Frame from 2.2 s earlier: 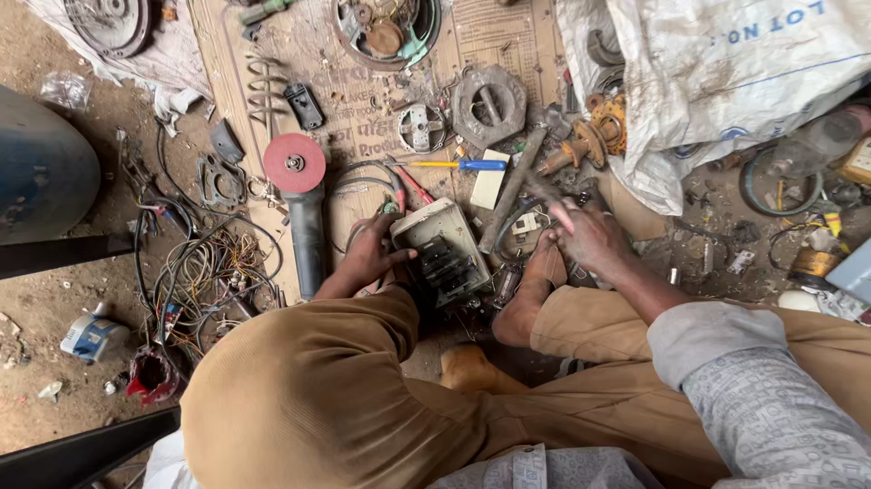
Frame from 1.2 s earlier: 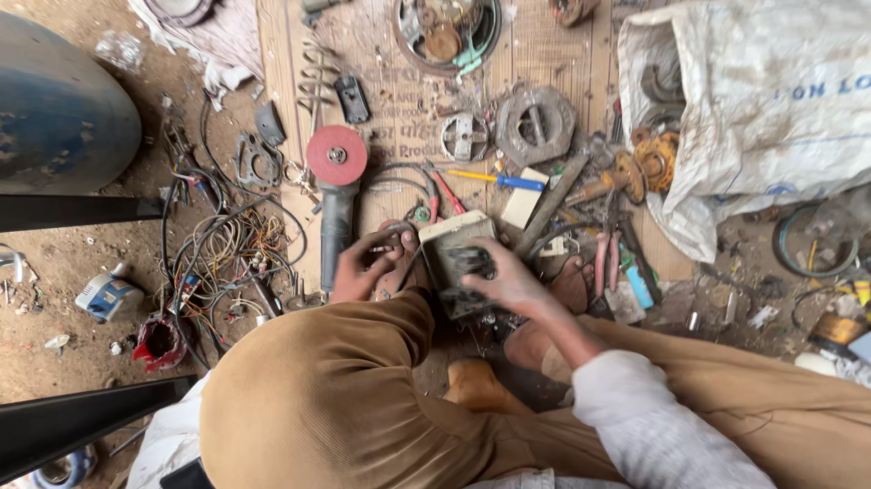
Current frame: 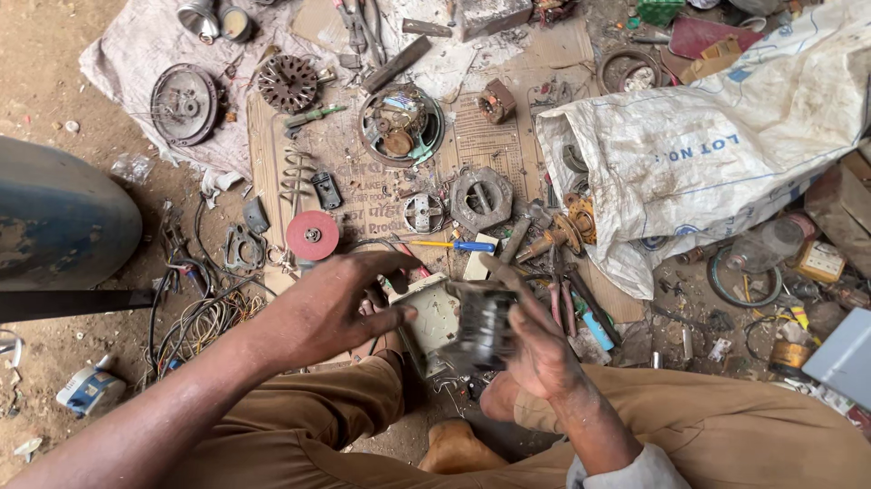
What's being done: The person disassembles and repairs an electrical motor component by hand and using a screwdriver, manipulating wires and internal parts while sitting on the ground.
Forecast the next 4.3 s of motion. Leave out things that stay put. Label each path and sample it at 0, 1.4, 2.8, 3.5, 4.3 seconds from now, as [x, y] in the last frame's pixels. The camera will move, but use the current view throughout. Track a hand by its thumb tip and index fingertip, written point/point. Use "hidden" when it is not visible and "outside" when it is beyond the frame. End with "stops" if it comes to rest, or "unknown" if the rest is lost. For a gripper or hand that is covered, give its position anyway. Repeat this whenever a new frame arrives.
beige plastic housing box: [433, 321] [433, 321] [433, 321] [415, 308] outside
left hand: [407, 315]/[417, 265] [378, 282]/[375, 239] [314, 265]/[321, 234] [367, 306]/[377, 285] outside
right hand: [516, 313]/[487, 262] [495, 284]/[497, 278] [467, 316]/[463, 308] [548, 262]/[543, 258] [539, 256]/[541, 257]

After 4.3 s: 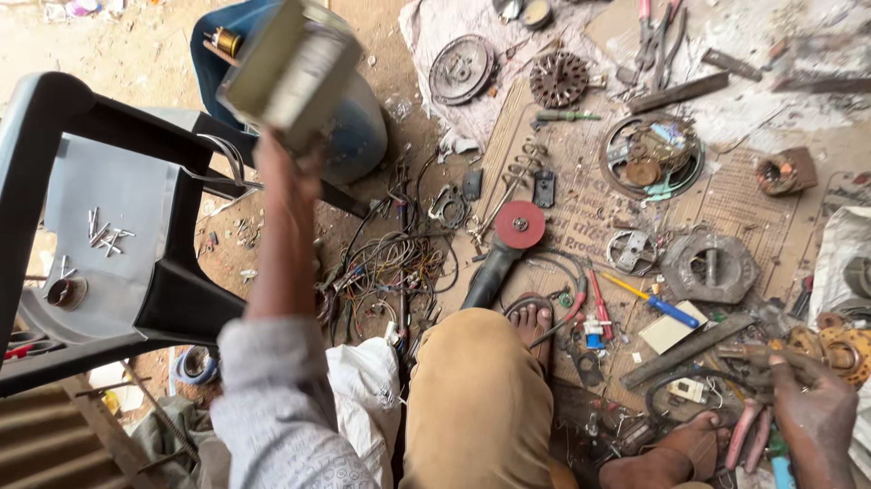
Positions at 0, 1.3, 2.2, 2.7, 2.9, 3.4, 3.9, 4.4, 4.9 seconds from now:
small white plastic switch: [687, 391] [687, 391] [604, 469] [590, 488] outside outside outside [551, 449] [555, 456]
short white wire: hidden hidden outside outside outside [752, 460] [715, 456] [699, 419] [710, 431]
left hand: [271, 121]/[290, 114] [587, 357]/[589, 296] outside/[702, 469] outside/[664, 468] outside/[697, 487] [671, 487]/outside [686, 483]/outside [654, 450]/[650, 447] [658, 462]/[656, 453]
right hand: [778, 362]/[777, 362] [710, 444]/[719, 419] outside outside/[739, 485] outside/[709, 474] outside/[789, 465] outside outside/[837, 476] outside/[785, 479]

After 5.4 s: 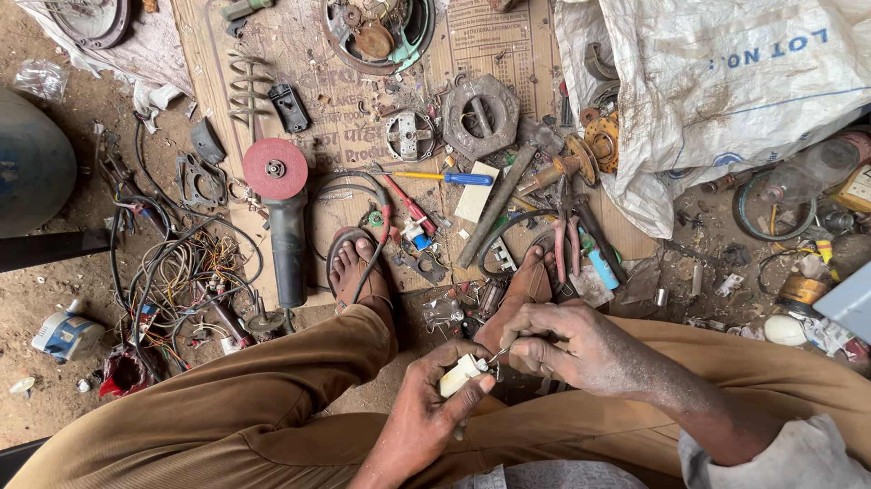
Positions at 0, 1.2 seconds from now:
small white plastic switch: [461, 375] [416, 353]
left hand: [491, 382]/[490, 366] [438, 362]/[434, 333]
right hand: [519, 348]/[512, 344] [618, 277]/[607, 268]

